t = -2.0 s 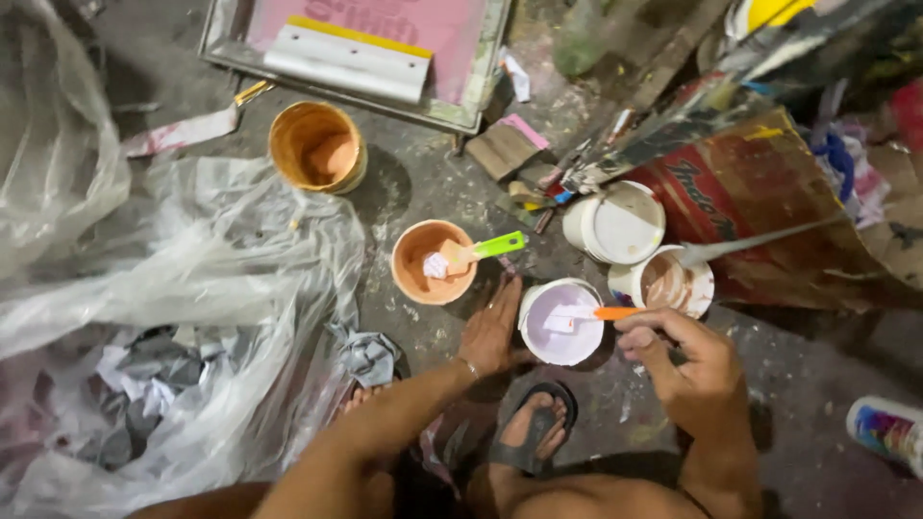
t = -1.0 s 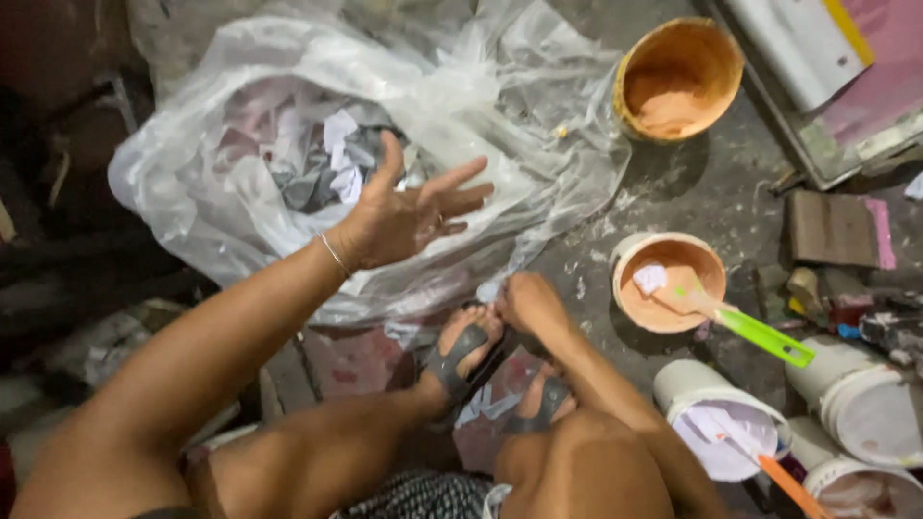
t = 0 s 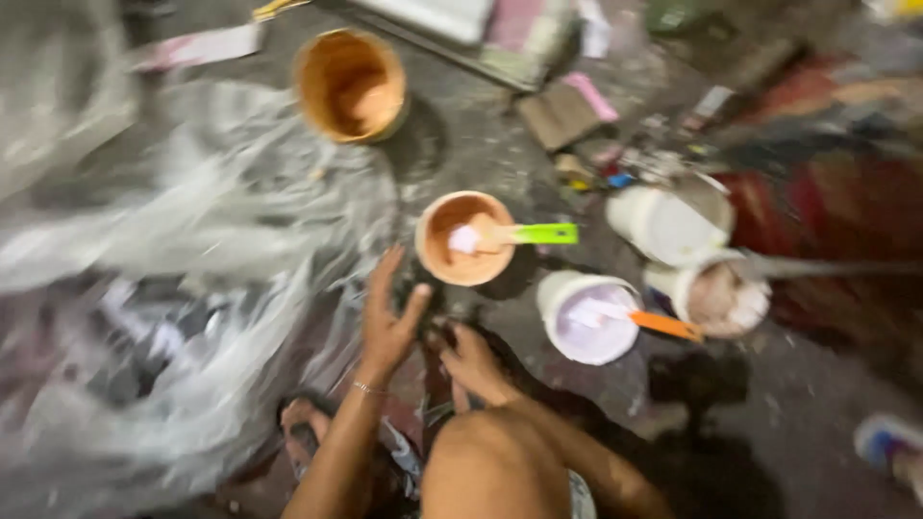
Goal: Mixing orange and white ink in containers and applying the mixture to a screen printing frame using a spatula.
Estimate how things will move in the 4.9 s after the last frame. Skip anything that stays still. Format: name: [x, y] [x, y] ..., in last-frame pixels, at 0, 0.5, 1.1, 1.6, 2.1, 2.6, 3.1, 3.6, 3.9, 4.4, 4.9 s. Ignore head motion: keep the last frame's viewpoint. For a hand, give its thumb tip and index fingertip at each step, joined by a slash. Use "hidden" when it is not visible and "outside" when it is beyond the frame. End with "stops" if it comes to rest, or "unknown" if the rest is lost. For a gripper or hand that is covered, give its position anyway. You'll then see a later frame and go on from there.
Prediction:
yellow-stained orange ink tub: [350, 87] [350, 87] [343, 89] [332, 52] [723, 434] [796, 380] [783, 375] stops
green-handled spatula: [522, 234] [522, 234] [522, 234] [522, 234] [522, 234] [522, 234] [522, 234] [522, 234] [522, 234] [478, 257] [471, 238]
left hand: [415, 286]/[398, 252] [373, 241]/[356, 229] [387, 138]/[318, 107] [373, 157]/[319, 76] [645, 464]/[700, 357] [505, 361]/[498, 354] [556, 316]/[560, 263] [456, 305]/[456, 303] [454, 278]/[415, 217] [450, 282]/[429, 224] [455, 280]/[436, 221]
right hand: [433, 334]/[434, 330] [543, 321]/[595, 310] [546, 331]/[618, 321] [565, 389]/[557, 404] [607, 434]/[661, 398] [733, 369]/[795, 419] [568, 378]/[590, 370] [617, 301]/[593, 322] [602, 187]/[562, 186] [551, 233]/[492, 252] [492, 243]/[481, 277]

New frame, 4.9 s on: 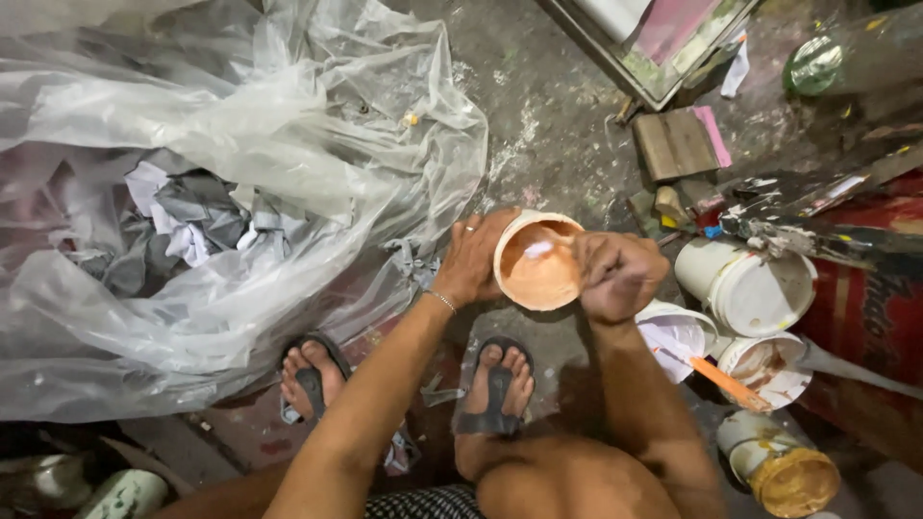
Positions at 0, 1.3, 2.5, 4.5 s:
green-handled spatula: [571, 254] [548, 271] [552, 271] [557, 254]
right hand: [633, 282]/[584, 303] [544, 268]/[562, 316] [548, 258]/[557, 298] [564, 243]/[565, 292]

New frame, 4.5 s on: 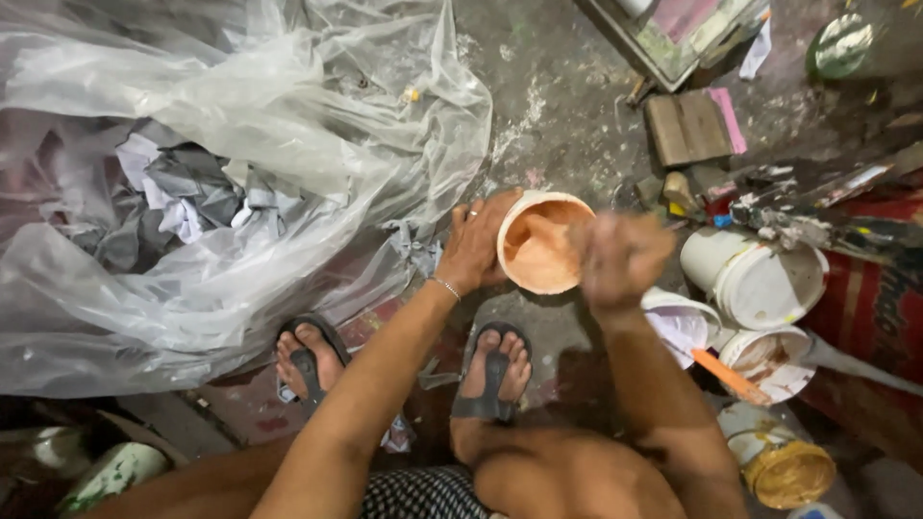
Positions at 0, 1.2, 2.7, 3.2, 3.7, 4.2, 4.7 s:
green-handled spatula: [562, 238] [561, 245] [538, 264] [550, 256] [570, 227] [580, 239] [582, 241]
right hand: [570, 226]/[570, 277] [608, 187]/[597, 243] [594, 189]/[585, 243] [543, 244]/[555, 274] [592, 204]/[585, 257] [581, 219]/[575, 252] [580, 227]/[573, 255]

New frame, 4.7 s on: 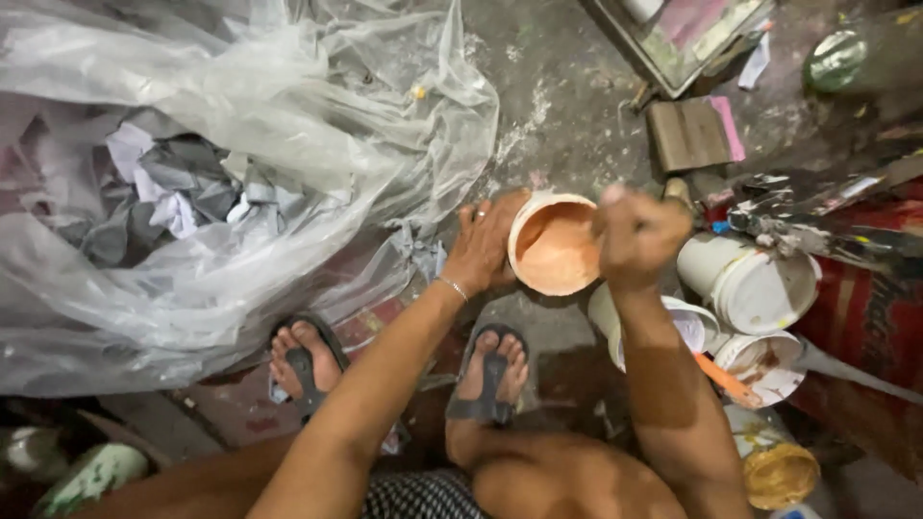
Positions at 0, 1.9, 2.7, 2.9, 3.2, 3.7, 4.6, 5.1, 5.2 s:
white tub of peach ink: [555, 244] [554, 244] [528, 229] [524, 233] [526, 233] [535, 212] [523, 219] stops
green-handled spatula: [588, 235] [558, 267] [509, 237] [517, 269] [559, 248] [508, 214] [508, 232] [537, 204] [524, 203]
left hand: [518, 256]/[524, 192] [524, 256]/[520, 194] [497, 240]/[516, 182] [487, 259]/[520, 180] [502, 269]/[488, 190] [492, 229]/[525, 163] [481, 232]/[514, 167] [510, 248]/[490, 176] [508, 244]/[493, 175]
right hand: [587, 221]/[579, 249] [519, 312]/[526, 323] [443, 302]/[464, 308] [467, 363]/[511, 363] [625, 297]/[580, 324] [442, 292]/[481, 291] [453, 311]/[484, 314] [557, 234]/[527, 253] [549, 215]/[527, 241]

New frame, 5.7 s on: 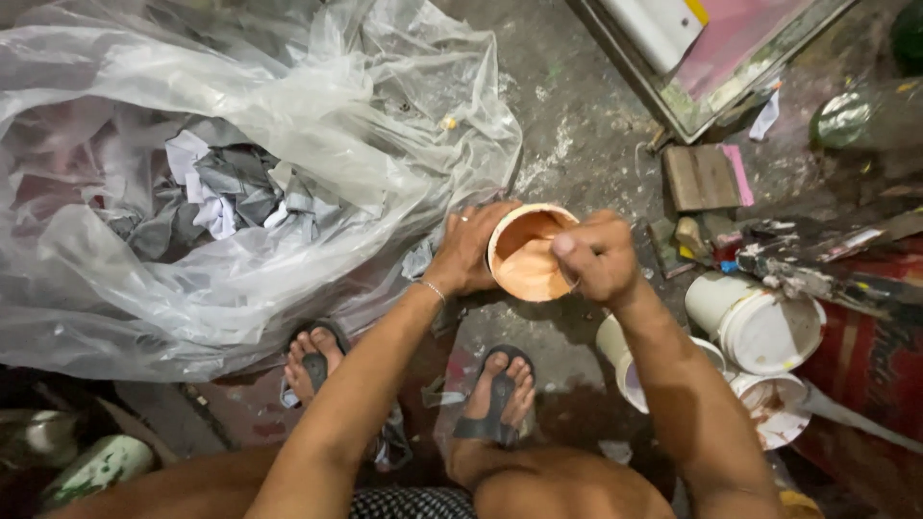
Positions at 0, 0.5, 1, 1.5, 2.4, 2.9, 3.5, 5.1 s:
green-handled spatula: [555, 249] [520, 250] [553, 254] [535, 275] [533, 275] [556, 247] [544, 263] [551, 276]
right hand: [549, 245]/[572, 285] [536, 229]/[532, 286] [574, 218]/[560, 277] [537, 254]/[547, 294] [555, 224]/[565, 275] [576, 230]/[578, 278] [558, 243]/[568, 294] [562, 242]/[567, 284]

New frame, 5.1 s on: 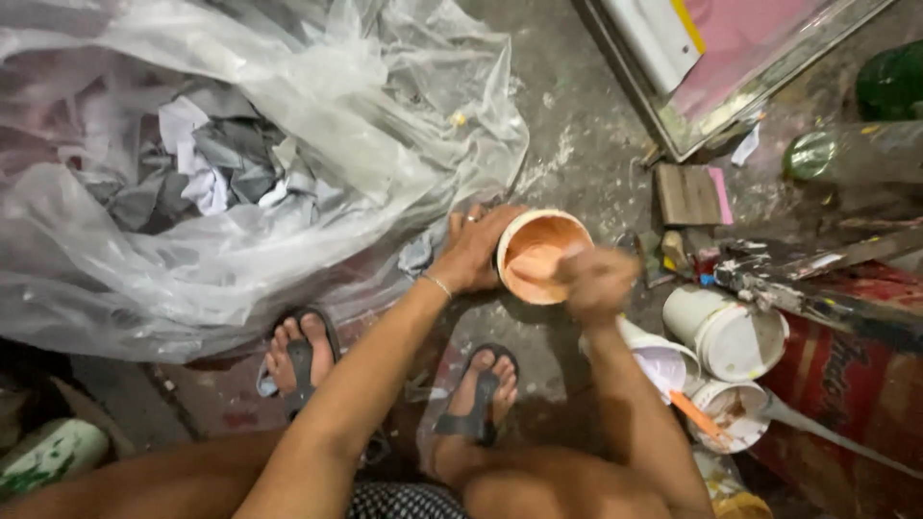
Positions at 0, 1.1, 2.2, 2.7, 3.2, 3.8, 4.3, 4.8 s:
white tub of peach ink: [545, 257] [539, 254] [534, 284] [530, 284] [539, 263] [544, 242] [540, 271] [524, 249]
green-handled spatula: [554, 274] [578, 270] [591, 303] [507, 345] [545, 322] [578, 224] [585, 305] [573, 246]
left hand: [516, 279]/[526, 212] [506, 307]/[520, 221] [493, 298]/[532, 230] [506, 292]/[525, 238] [499, 290]/[526, 211] [499, 277]/[525, 196] [495, 280]/[521, 224] [494, 280]/[495, 208]
right hand: [567, 242]/[568, 283] [635, 288]/[627, 288] [614, 328]/[622, 343] [512, 359]/[516, 386] [548, 348]/[541, 355] [624, 241]/[628, 244] [596, 325]/[604, 352] [589, 271]/[602, 281]

